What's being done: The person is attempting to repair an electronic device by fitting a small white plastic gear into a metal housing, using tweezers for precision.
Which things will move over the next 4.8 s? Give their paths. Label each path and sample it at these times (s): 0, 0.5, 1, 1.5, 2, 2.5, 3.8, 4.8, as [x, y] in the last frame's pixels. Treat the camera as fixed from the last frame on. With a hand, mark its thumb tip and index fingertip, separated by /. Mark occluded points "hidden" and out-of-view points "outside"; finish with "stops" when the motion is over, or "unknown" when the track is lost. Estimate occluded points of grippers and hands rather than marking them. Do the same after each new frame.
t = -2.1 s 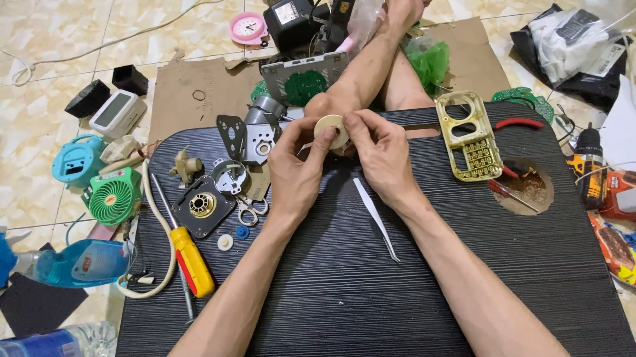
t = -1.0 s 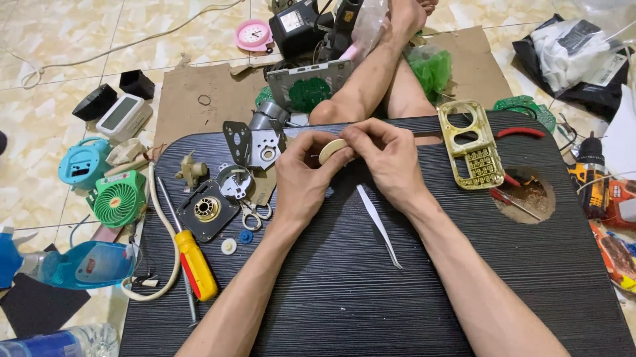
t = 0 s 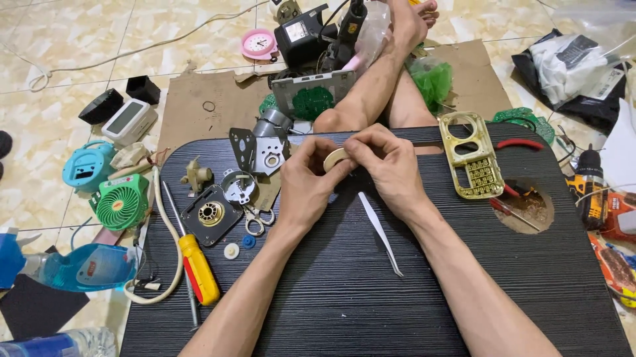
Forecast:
cream plastic ring-shaped spool: [337, 159] [345, 157] [338, 158] [336, 157] [331, 156] [319, 145] [319, 146] [325, 140]
left hand: [356, 164]/[342, 152] [357, 160]/[347, 147] [352, 164]/[344, 151] [347, 164]/[340, 152] [341, 160]/[333, 151] [332, 146]/[316, 138] [328, 149]/[321, 144] [336, 153]/[324, 139]
right hand: [345, 144]/[343, 147] [367, 130]/[358, 143] [345, 151]/[346, 144] [377, 125]/[365, 141] [355, 136]/[350, 141] [375, 126]/[361, 131] [352, 180]/[357, 152] [355, 161]/[357, 145]

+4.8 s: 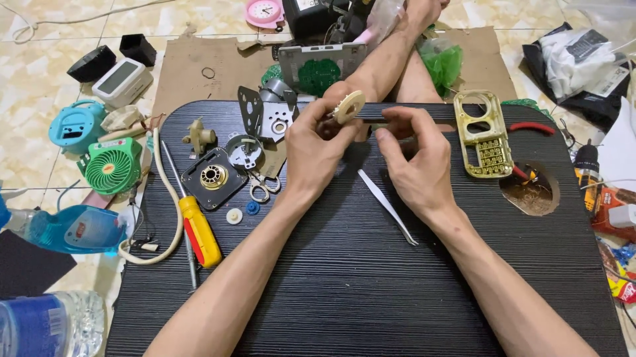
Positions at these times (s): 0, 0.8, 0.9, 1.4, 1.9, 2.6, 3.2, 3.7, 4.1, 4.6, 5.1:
cream plastic ring-shaped spool: [349, 107] [336, 94] [343, 95] [339, 104] [338, 105] [346, 99] [363, 105] [350, 107] [359, 104] [370, 118] [372, 116]
left hand: [359, 121]/[347, 107] [327, 95]/[336, 93] [331, 100]/[338, 98] [343, 102]/[343, 100] [341, 103]/[337, 92] [338, 93]/[352, 103] [352, 97]/[364, 107] [354, 109]/[354, 97] [359, 105]/[352, 91] [383, 122]/[369, 94] [378, 124]/[363, 96]
right hand: [378, 131]/[382, 114] [348, 122]/[358, 124] [344, 116]/[355, 121] [397, 101]/[385, 113] [392, 104]/[379, 117] [383, 109]/[373, 123] [356, 132]/[360, 135] [370, 121]/[367, 129] [389, 108]/[381, 112] [381, 115]/[381, 113] [397, 103]/[387, 115]

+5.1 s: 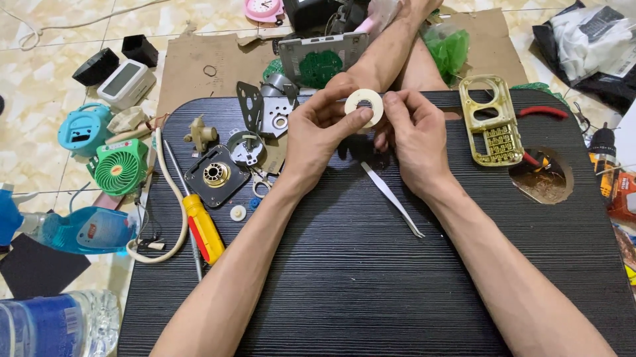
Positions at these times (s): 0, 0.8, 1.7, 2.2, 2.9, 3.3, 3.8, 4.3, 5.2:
cream plastic ring-shaped spool: [364, 108] [362, 113] [346, 111] [350, 121] [346, 123] [346, 121] [350, 124] [354, 124] [354, 132]
left hand: [370, 115]/[354, 88] [373, 126]/[361, 97] [352, 116]/[340, 88] [359, 125]/[352, 96] [357, 127]/[351, 99] [355, 124]/[348, 95] [358, 133]/[357, 103] [361, 133]/[357, 101] [362, 138]/[360, 105]
right hand: [389, 93]/[380, 106] [387, 93]/[378, 99] [384, 100]/[383, 120] [460, 59]/[444, 92] [463, 61]/[432, 64] [371, 136]/[369, 114] [456, 50]/[442, 58] [387, 86]/[384, 99] [398, 81]/[389, 95]

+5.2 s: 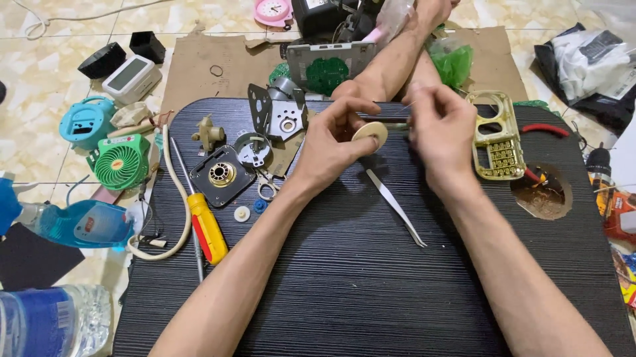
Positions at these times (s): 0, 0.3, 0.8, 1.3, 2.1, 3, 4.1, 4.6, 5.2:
left hand: [377, 143]/[377, 110] [373, 140]/[377, 112] [377, 143]/[380, 110] [370, 135]/[371, 105] [372, 135]/[371, 102] [376, 142]/[377, 108] [366, 136]/[369, 106] [371, 139]/[372, 106] [369, 141]/[369, 103]
right hand: [416, 89]/[405, 102] [474, 61]/[456, 78] [410, 88]/[413, 99] [394, 140]/[394, 113] [389, 131]/[388, 116] [418, 81]/[408, 93] [408, 112]/[407, 103] [447, 65]/[425, 71] [414, 73]/[405, 78]

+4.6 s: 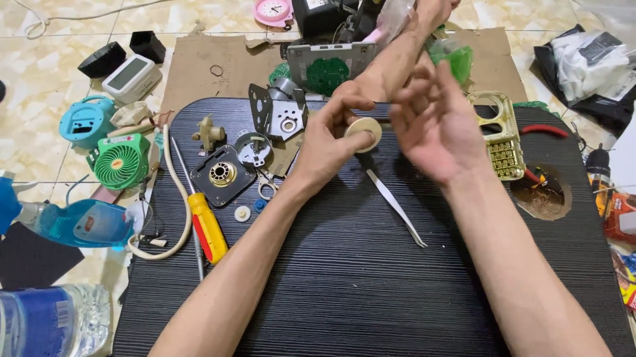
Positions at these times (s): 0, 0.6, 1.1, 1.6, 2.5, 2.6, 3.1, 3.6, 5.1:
left hand: [370, 139]/[371, 106] [369, 141]/[368, 102] [367, 135]/[359, 96] [370, 143]/[368, 103] [366, 143]/[363, 104] [367, 138]/[363, 101] [369, 143]/[367, 105] [370, 145]/[369, 110] [370, 136]/[363, 100]
right hand: [445, 65]/[424, 71] [413, 73]/[404, 78] [386, 141]/[387, 118] [432, 65]/[419, 64] [435, 87]/[418, 94] [391, 134]/[389, 111] [452, 56]/[432, 57] [389, 96]/[390, 94] [384, 123]/[380, 104]

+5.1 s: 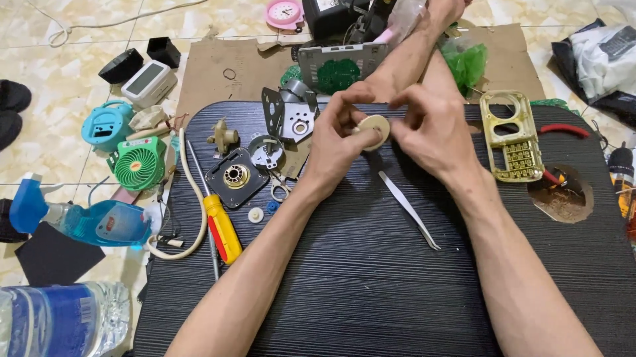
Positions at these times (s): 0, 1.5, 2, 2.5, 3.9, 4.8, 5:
cream plastic ring-shaped spool: [372, 132] [366, 134] [372, 140] [372, 139] [360, 127] stops
left hand: [378, 135]/[370, 99] [371, 136]/[364, 105] [375, 145]/[375, 107] [376, 141]/[369, 107] [373, 134]/[362, 101] [365, 135]/[360, 99] [368, 136]/[363, 102]
right hand: [391, 122]/[387, 104] [427, 93]/[416, 82] [402, 101]/[404, 92] [447, 85]/[445, 78] [381, 143]/[382, 152] [379, 139]/[383, 151] [430, 78]/[409, 75]

